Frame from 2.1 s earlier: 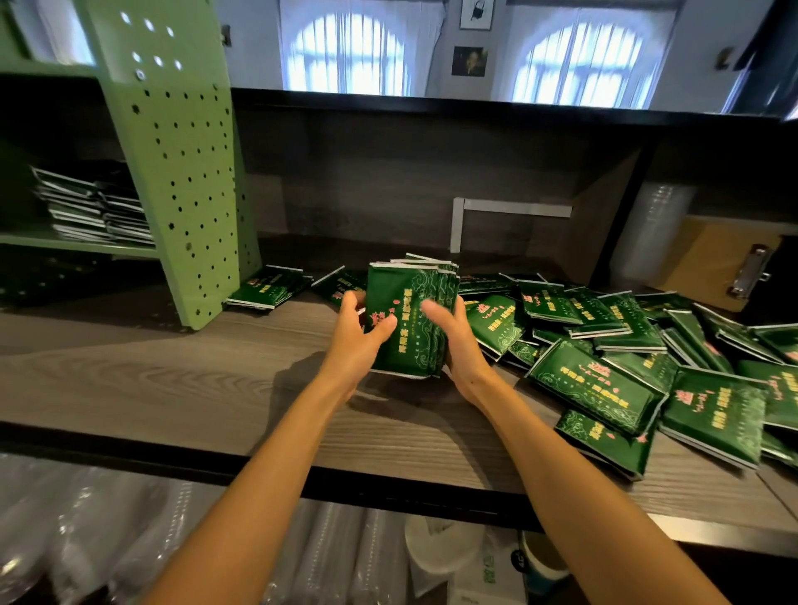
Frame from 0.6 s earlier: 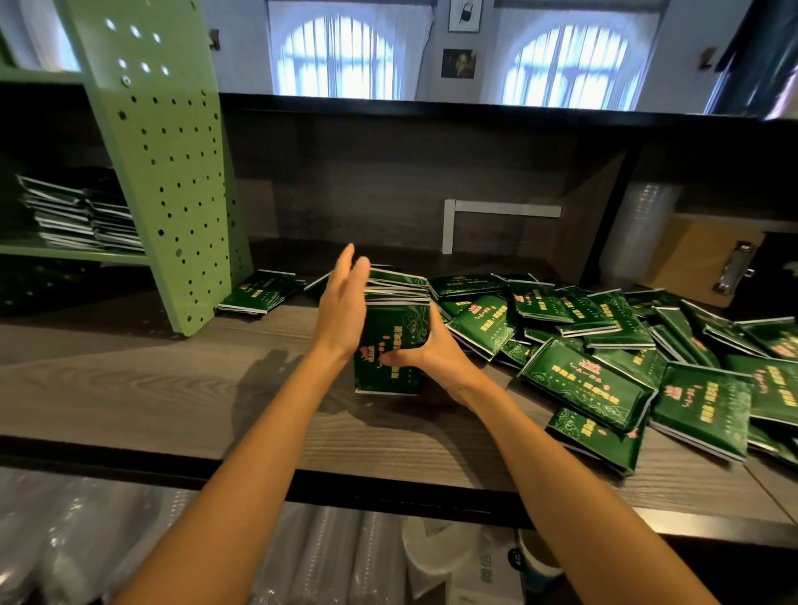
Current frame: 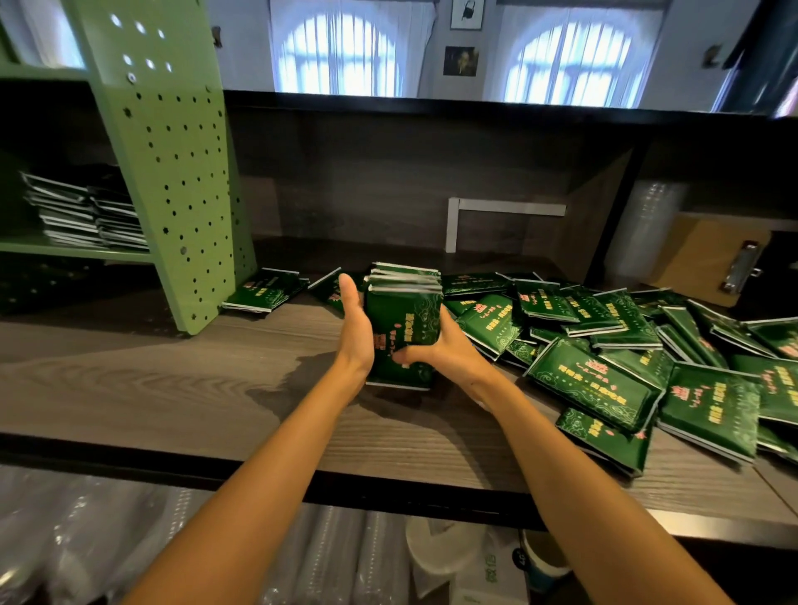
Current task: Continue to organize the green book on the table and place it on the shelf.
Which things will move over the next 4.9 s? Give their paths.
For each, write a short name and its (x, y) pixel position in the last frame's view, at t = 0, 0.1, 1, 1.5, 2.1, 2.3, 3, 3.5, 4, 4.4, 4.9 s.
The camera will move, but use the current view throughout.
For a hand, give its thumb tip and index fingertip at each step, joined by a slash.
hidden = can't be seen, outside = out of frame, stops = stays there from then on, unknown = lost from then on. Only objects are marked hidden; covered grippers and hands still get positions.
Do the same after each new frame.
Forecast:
stack of green packets: (403, 327) (406, 309) (412, 303) (411, 302) (411, 306) (401, 322) (395, 343) (395, 343) (396, 356) stops
green packet: (328, 289) (328, 289) (343, 320) (340, 324) (343, 301) (360, 320) hidden hidden hidden hidden hidden
left hand: (346, 276)/(400, 284) (349, 273)/(377, 294) (347, 318)/(328, 329) (340, 335)/(322, 312) (351, 319)/(354, 293) (361, 328)/(355, 304) (388, 341)/(371, 277) (405, 354)/(375, 270) (413, 328)/(381, 275) (441, 310)/(420, 278) (340, 264)/(351, 258)
right hand: (390, 362)/(403, 313) (397, 333)/(410, 305) (397, 296)/(414, 301) (398, 302)/(419, 299) (378, 322)/(424, 294) (381, 358)/(404, 308) (407, 388)/(416, 305) (409, 387)/(406, 317) (394, 397)/(400, 317) (397, 392)/(417, 310) (392, 392)/(410, 319)

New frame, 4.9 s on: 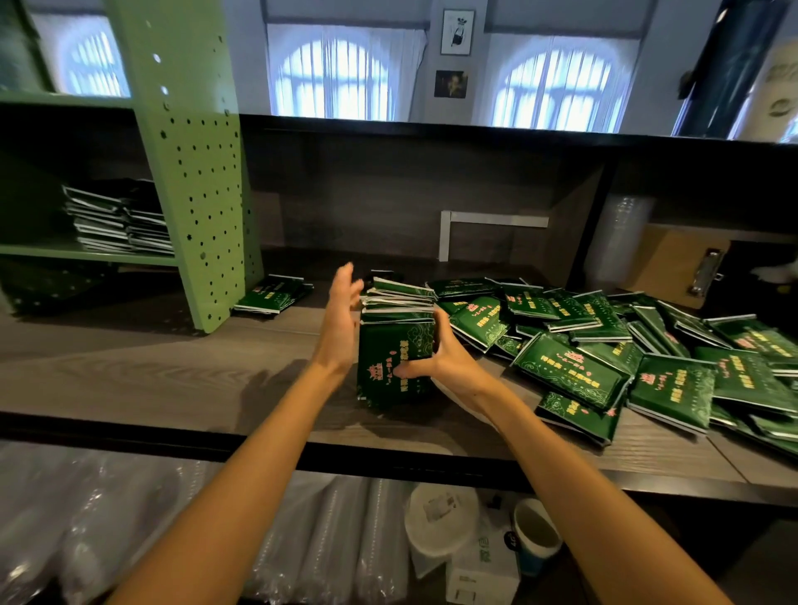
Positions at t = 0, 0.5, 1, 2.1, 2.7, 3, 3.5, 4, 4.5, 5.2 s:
stack of green packets: (395, 347) (406, 344) (405, 331) (200, 207) outside (3, 199) (63, 213) (82, 224) (75, 215) (57, 221)
left hand: (349, 264)/(356, 261) (396, 323)/(400, 310) (401, 360)/(381, 296) (191, 195)/(170, 218) outside/(1, 214) outside/(8, 204) (53, 187)/(69, 198) (69, 193)/(85, 208) (50, 176)/(69, 205) (148, 190)/(167, 191)
right hand: (394, 378)/(409, 314) (411, 387)/(415, 326) (408, 375)/(408, 316) (203, 208)/(221, 212) (24, 196)/(16, 212) (70, 196)/(50, 254) (106, 202)/(67, 249) (110, 209)/(89, 250) (104, 201)/(78, 240) (251, 260)/(237, 260)

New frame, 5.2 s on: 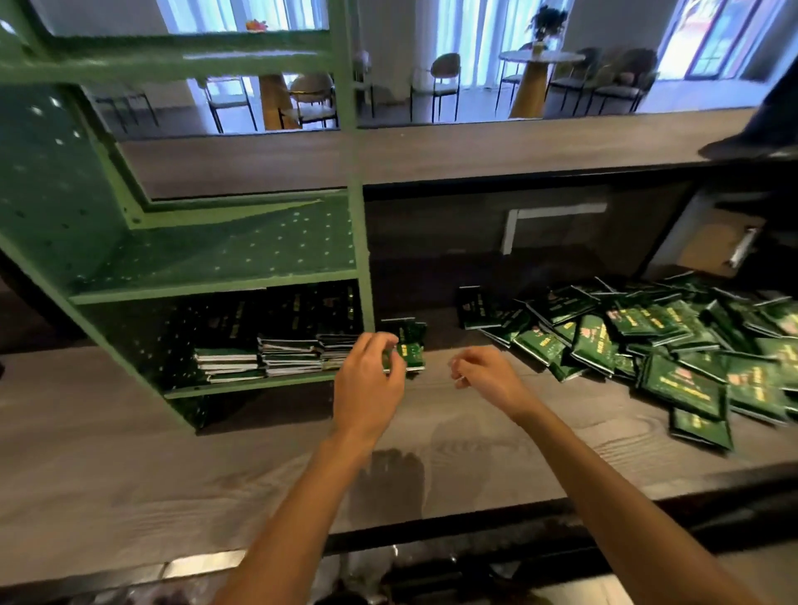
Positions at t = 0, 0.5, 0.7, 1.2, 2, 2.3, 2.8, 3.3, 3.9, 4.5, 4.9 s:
green packet: (540, 346) (540, 346) (540, 346) (540, 346) (536, 349) (537, 340) (574, 334) (570, 339) (566, 345) (567, 344) (577, 340)
green packet: (509, 327) (509, 327) (509, 327) (509, 327) (509, 327) (509, 327) (509, 327) (509, 327) (506, 341) (504, 326) (534, 331)
left hand: (391, 347)/(394, 337) (565, 362)/(559, 365) (584, 366)/(577, 368) (545, 345)/(522, 343) (524, 346)/(519, 342) (531, 338)/(518, 330) (514, 347)/(512, 337) (518, 353)/(509, 344) (522, 353)/(496, 339) (528, 342)/(517, 336) (553, 346)/(542, 336)
right hand: (456, 366)/(447, 370) (607, 365)/(603, 375) (629, 363)/(618, 369) (590, 352)/(581, 351) (569, 357)/(561, 364) (574, 345)/(561, 362) (582, 339)/(585, 342) (584, 340)/(587, 350) (590, 344)/(584, 341) (591, 346)/(584, 339) (580, 346)/(572, 339)

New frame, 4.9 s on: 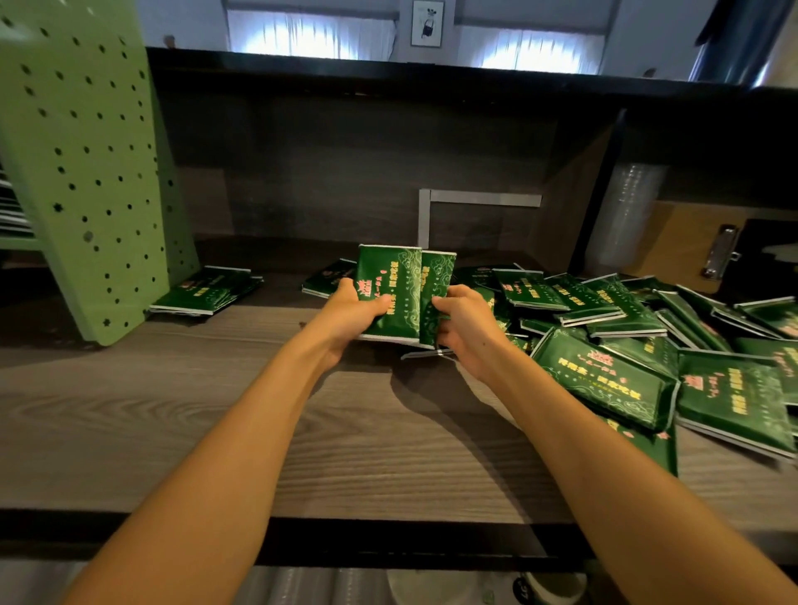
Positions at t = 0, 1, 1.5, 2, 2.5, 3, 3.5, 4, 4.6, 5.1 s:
green packet: (434, 297) (452, 296) (430, 308) (431, 306) (417, 319) (347, 295) (318, 308) (357, 306) (361, 300) (328, 308)
green packet: hidden (376, 334) (356, 348) (344, 284) (393, 305) hidden hidden hidden hidden hidden
green packet: (201, 291) (201, 291) (201, 291) (201, 291) (201, 291) (201, 291) (204, 291) (289, 328) (273, 280) (328, 296)
left hand: (389, 296)/(379, 284) (373, 313)/(356, 336) (368, 345)/(332, 300) (332, 267)/(330, 275) (381, 287)/(362, 282) (254, 269)/(265, 277) (240, 307)/(211, 291) (284, 320)/(250, 300) (248, 261)/(246, 265) (294, 277)/(289, 274)
right hand: (433, 302)/(424, 293) (474, 290)/(479, 298) (448, 295)/(444, 299) (449, 293)/(451, 289) (409, 276)/(412, 290) (347, 290)/(359, 287) (318, 301)/(328, 298) (358, 292)/(379, 291) (363, 286)/(384, 283) (323, 290)/(326, 294)

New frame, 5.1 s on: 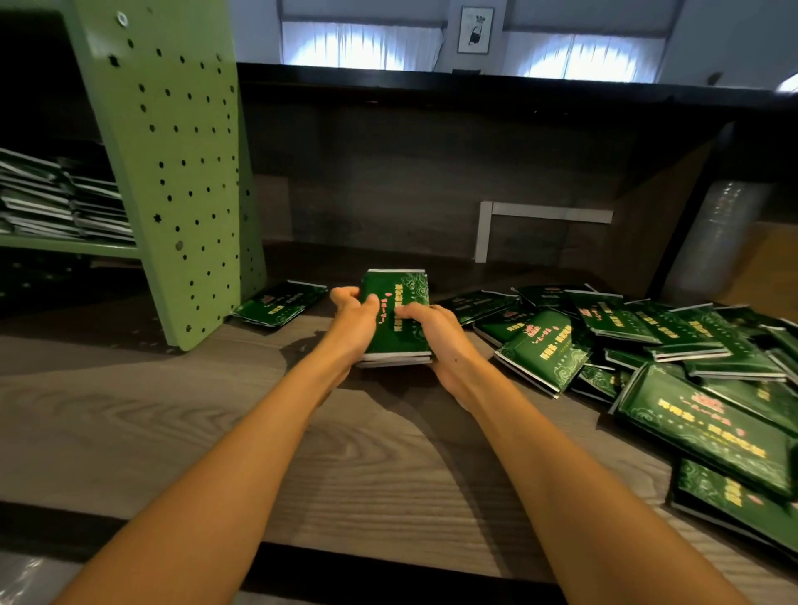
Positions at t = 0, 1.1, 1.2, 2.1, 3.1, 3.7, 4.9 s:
green packet: (397, 324) (416, 320) (423, 318) (432, 314) (456, 313) (449, 314) (406, 321)
green packet: (279, 303) (337, 339) (338, 320) (450, 303) hidden hidden hidden
green packet: (391, 292) (391, 292) (391, 292) (391, 292) (385, 328) (369, 339) (406, 306)
left hand: (365, 291)/(359, 288) (331, 319)/(301, 294) (320, 297)/(314, 301) (363, 289)/(365, 295) (376, 317)/(369, 317) (363, 331)/(349, 319) (385, 288)/(386, 281)
right hand: (393, 306)/(394, 310) (417, 307)/(429, 306) (425, 305)/(437, 305) (429, 305)/(439, 305) (460, 305)/(479, 307) (455, 306)/(477, 306) (407, 295)/(409, 305)

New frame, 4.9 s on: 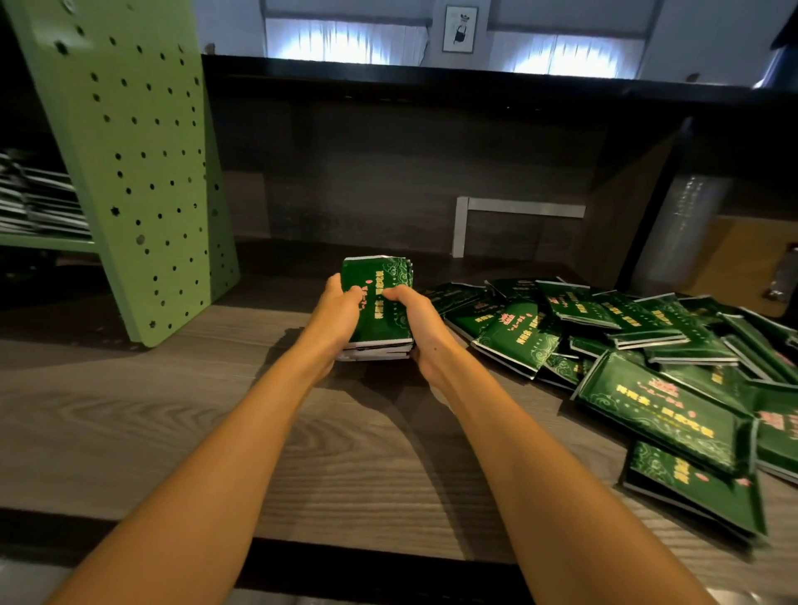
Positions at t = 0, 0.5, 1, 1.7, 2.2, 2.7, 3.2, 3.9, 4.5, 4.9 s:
green packet: (377, 314) (390, 317) (426, 323) (419, 324) (421, 335) (432, 341) (475, 347) (474, 359) (435, 349) (445, 332)
green packet: (517, 337) (517, 337) (500, 333) (500, 317) (491, 293) (436, 306) (479, 319) (476, 330) hidden hidden
green packet: (665, 410) (665, 410) (665, 410) (665, 410) (665, 410) (665, 410) (633, 405) (555, 320) (440, 311) (449, 330)
left hand: (355, 282)/(356, 275) (388, 299)/(402, 304) (428, 304)/(436, 309) (421, 306)/(425, 307) (420, 314)/(427, 319) (423, 275)/(440, 305) (474, 318)/(483, 327) (472, 329)/(480, 339) (413, 299)/(446, 327) (452, 331)/(450, 311)
right hand: (373, 287)/(380, 298) (411, 281)/(425, 297) (484, 356)/(509, 308) (524, 324)/(503, 302) (506, 310)/(500, 291) (483, 350)/(447, 304) (583, 363)/(589, 337) (585, 342)/(569, 314) (489, 350)/(444, 309) (469, 347)/(495, 278)

